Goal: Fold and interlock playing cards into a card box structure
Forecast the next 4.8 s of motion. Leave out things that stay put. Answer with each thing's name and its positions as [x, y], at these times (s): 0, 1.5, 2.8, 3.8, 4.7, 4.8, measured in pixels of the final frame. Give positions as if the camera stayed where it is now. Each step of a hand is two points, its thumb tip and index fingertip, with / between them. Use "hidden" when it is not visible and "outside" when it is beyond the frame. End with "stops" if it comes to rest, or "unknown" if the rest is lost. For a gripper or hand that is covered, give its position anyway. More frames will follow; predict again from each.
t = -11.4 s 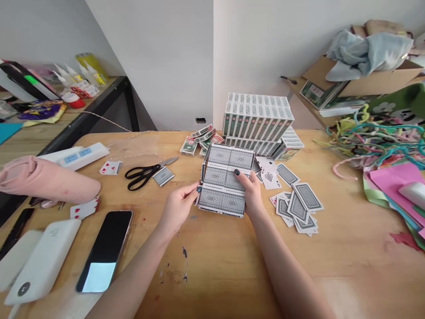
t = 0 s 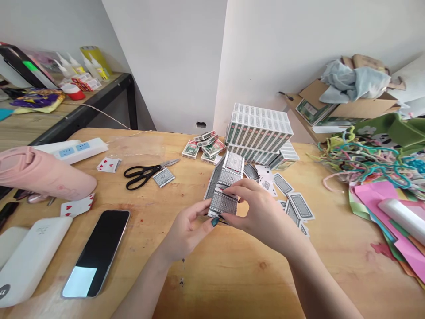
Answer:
left hand: [215, 220]/[220, 199] [113, 234]/[95, 226] [113, 234]/[110, 225] [117, 236]/[104, 232] [116, 278]/[87, 273] [117, 274]/[88, 268]

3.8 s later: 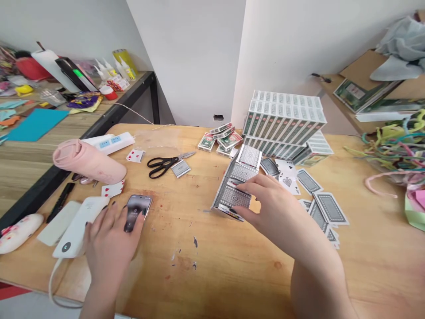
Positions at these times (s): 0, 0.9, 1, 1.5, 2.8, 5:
left hand: [141, 216]/[131, 212] [141, 250]/[120, 242] [142, 247]/[121, 239] [149, 237]/[132, 224] [127, 205]/[125, 205] [123, 207]/[120, 214]

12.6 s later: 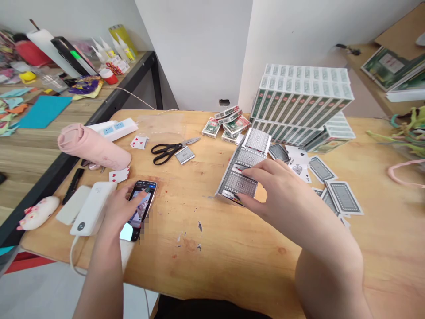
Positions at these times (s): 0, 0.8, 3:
left hand: [146, 192]/[140, 182] [144, 180]/[141, 180] [147, 192]/[141, 180]

